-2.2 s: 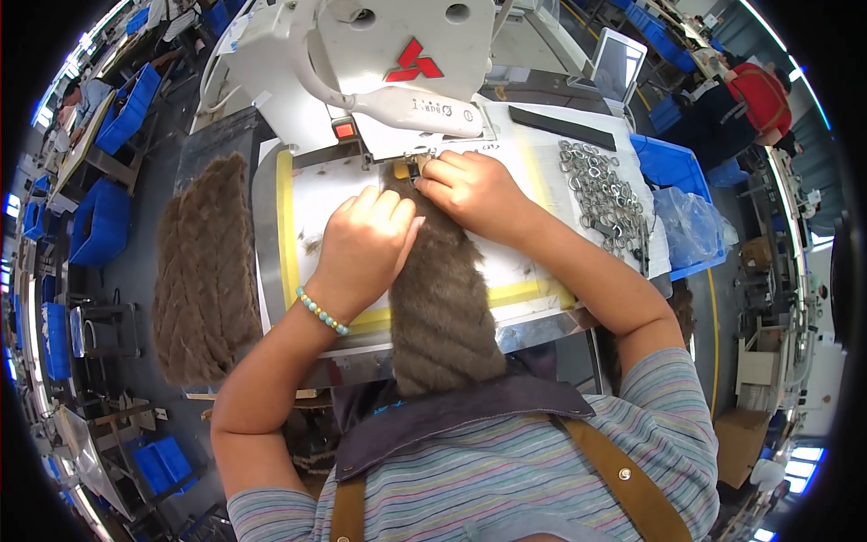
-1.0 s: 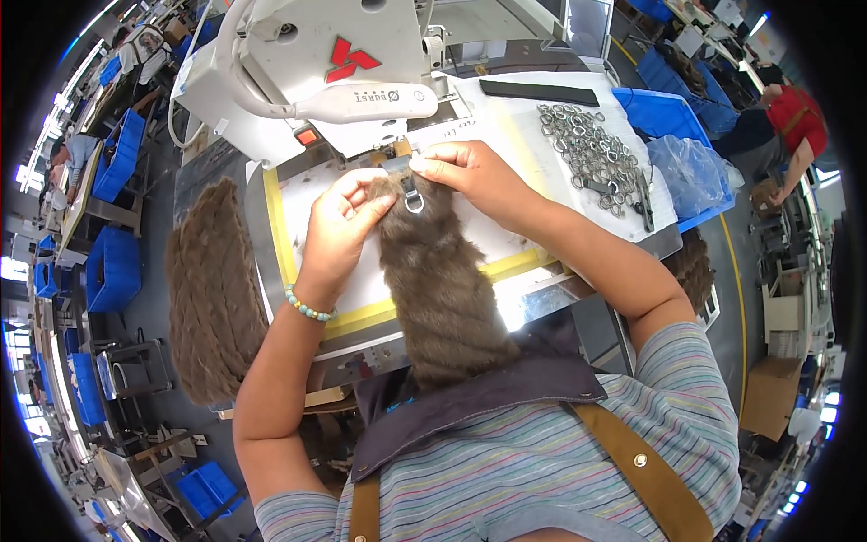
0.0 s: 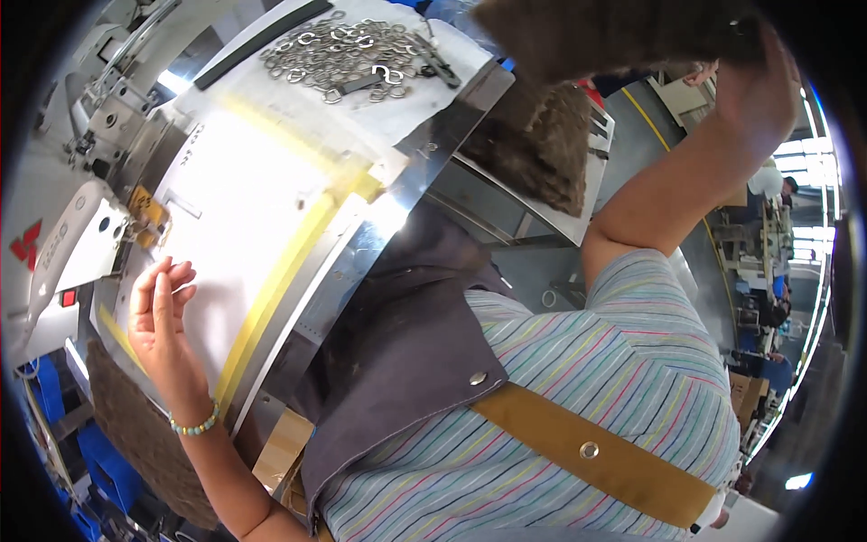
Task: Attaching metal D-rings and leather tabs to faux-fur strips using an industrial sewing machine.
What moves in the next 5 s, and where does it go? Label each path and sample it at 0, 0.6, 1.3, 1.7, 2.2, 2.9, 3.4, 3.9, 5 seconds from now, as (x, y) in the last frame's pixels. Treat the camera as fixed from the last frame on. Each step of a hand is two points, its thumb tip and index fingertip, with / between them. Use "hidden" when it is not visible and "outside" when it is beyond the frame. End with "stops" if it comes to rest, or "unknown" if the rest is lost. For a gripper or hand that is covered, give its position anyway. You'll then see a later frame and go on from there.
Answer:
brown faux-fur strip with D-ring: (616, 34) (548, 92) (529, 126) (540, 139) hidden hidden hidden hidden hidden
left hand: (160, 280)/(167, 258) (179, 274)/(186, 256) (183, 278)/(189, 265) (205, 275)/(211, 263) (224, 280)/(216, 269) stops

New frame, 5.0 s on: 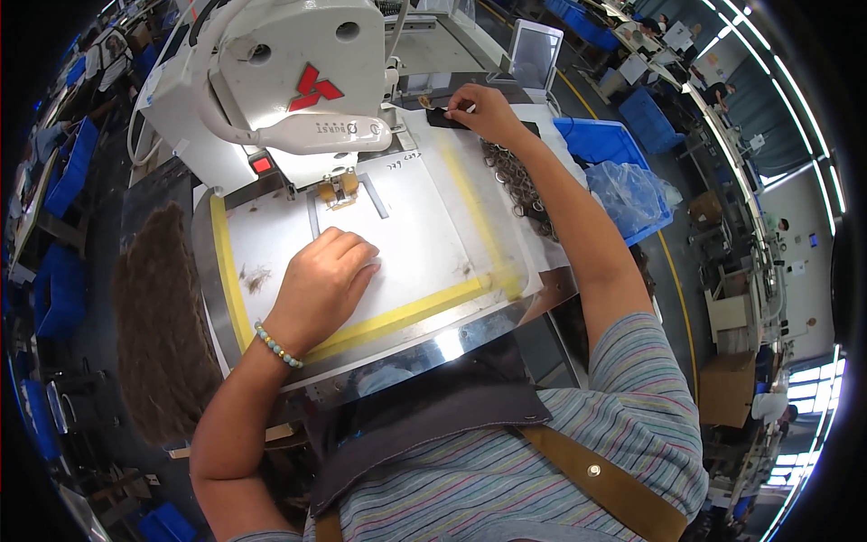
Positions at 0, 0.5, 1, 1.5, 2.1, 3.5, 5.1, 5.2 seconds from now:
long black backing strip: (447, 119) (447, 119) (440, 118) (458, 122) (443, 118) (499, 94) (371, 203) (367, 202)
right hand: (447, 114)/(452, 111) (449, 113)/(453, 109) (447, 109)/(447, 111) (450, 110)/(446, 105) (452, 112)/(451, 110) (484, 43)/(476, 36) (375, 197)/(367, 159) (368, 189)/(357, 157)

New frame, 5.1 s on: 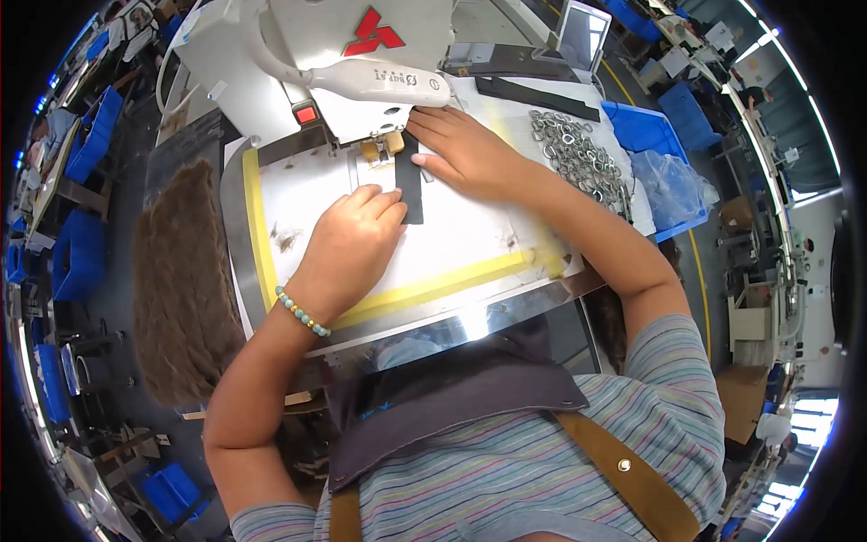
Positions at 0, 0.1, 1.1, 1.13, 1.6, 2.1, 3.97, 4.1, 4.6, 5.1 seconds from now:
long black backing strip: (408, 169) (405, 168) (388, 169) (389, 169) (384, 161) (384, 157) hidden (384, 159) stops
brown faux-fur strip: (179, 285) (179, 285) (179, 285) (179, 285) (179, 285) (179, 285) (343, 282) (400, 304) (410, 288) (409, 289)
left hand: (396, 230)/(399, 209) (395, 233)/(401, 207) (394, 216)/(366, 164) stops
right hand: (416, 161)/(408, 122) (408, 153)/(397, 120) (420, 169)/(396, 140) (418, 167)/(394, 139) (412, 169)/(389, 143) (414, 166)/(387, 135) (390, 219)/(350, 218) (393, 230)/(360, 209) (431, 192)/(415, 173) (428, 220)/(424, 215)

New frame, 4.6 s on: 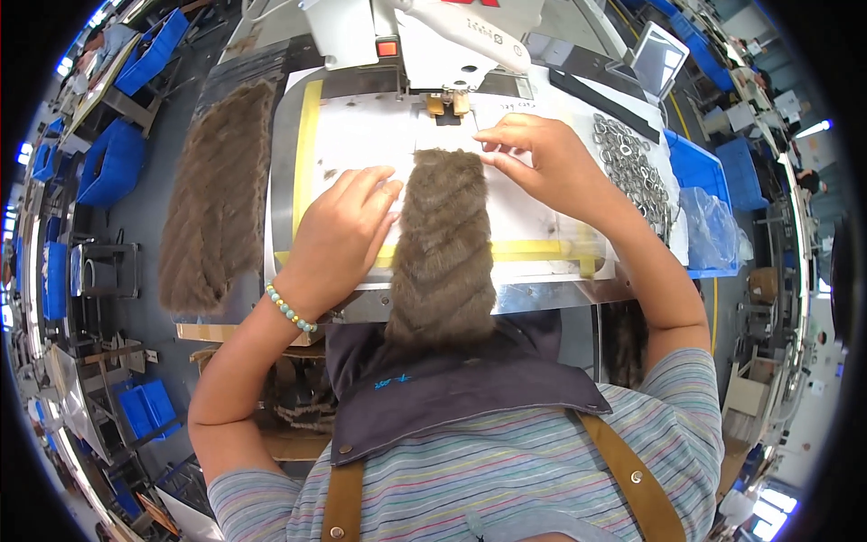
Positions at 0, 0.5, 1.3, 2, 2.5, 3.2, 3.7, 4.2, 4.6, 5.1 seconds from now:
brown faux-fur strip: (444, 248) (441, 251) (452, 235) (455, 243) (456, 243) (455, 244) (454, 243) (454, 231) stops
left hand: (391, 217)/(397, 186) (398, 204)/(420, 188) (405, 160)/(420, 149) (434, 171)/(434, 141) (428, 168)/(444, 125) (427, 168)/(441, 131) (421, 182)/(427, 171) (405, 160)/(414, 151) (407, 143)/(415, 137) (400, 147)/(415, 135)
right hand: (488, 160)/(476, 139) (477, 188)/(474, 182) (475, 142)/(473, 137) (486, 177)/(486, 171) (485, 177)/(486, 173) (485, 177)/(486, 173) (489, 175)/(491, 170) (477, 145)/(478, 139) (474, 131)/(474, 124) (474, 129)/(474, 126)

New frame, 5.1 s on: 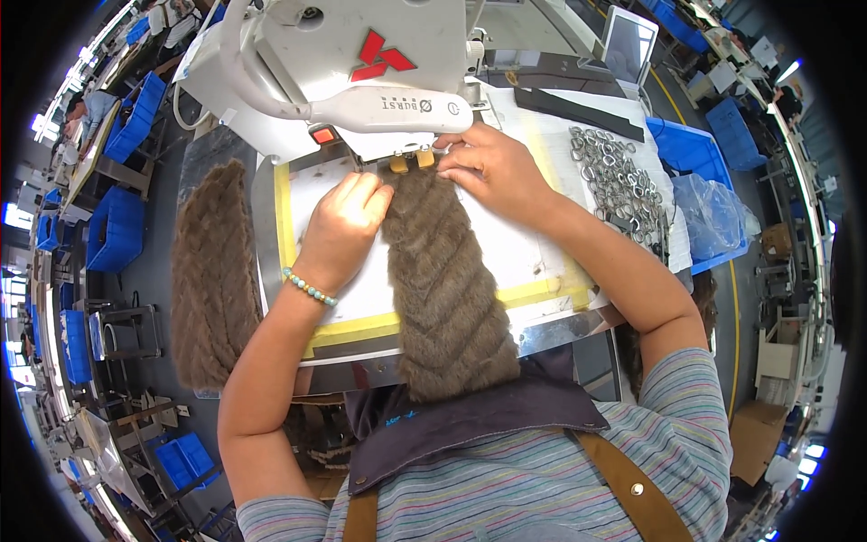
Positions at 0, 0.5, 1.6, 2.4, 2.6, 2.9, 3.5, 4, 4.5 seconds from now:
right hand: (446, 174)/(446, 170) (451, 182)/(444, 174) (442, 189)/(430, 180) (456, 193)/(444, 183) (455, 189)/(442, 180) (459, 190)/(448, 182) (604, 77)/(598, 65) (622, 200)/(619, 192) (626, 213)/(624, 202)

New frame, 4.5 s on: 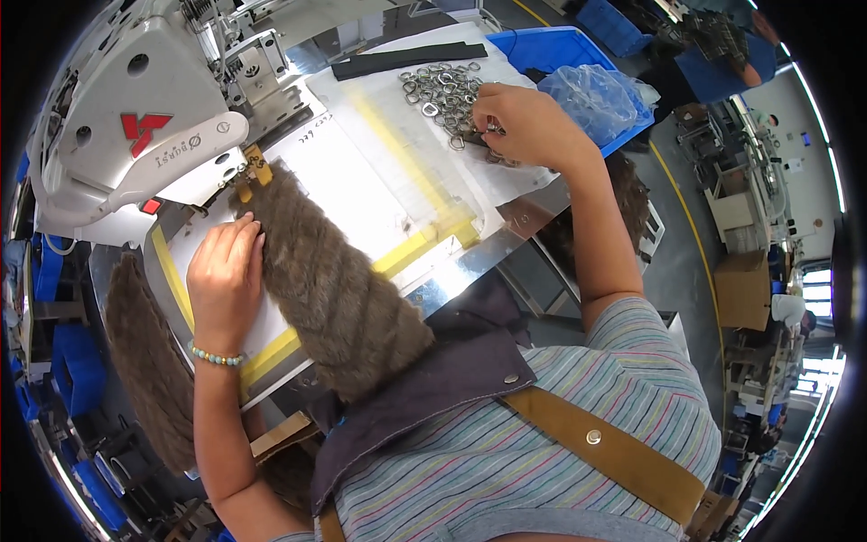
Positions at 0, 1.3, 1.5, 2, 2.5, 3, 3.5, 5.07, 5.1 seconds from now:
small dark leather tab: hidden (460, 126) (383, 114) (316, 150) (259, 188) (259, 220) (264, 228) (260, 188) (260, 188)
metal D-ring: (492, 126) (434, 109) (422, 106) (322, 156) (246, 210) (261, 219) (269, 235) hidden hidden
right hand: (491, 132)/(484, 122) (469, 130)/(457, 125) (391, 124)/(377, 113) (280, 240)/(278, 232) (274, 171)/(267, 173) (273, 212)/(269, 208) (294, 237)/(272, 237) (286, 198)/(268, 192) (284, 198)/(267, 192)

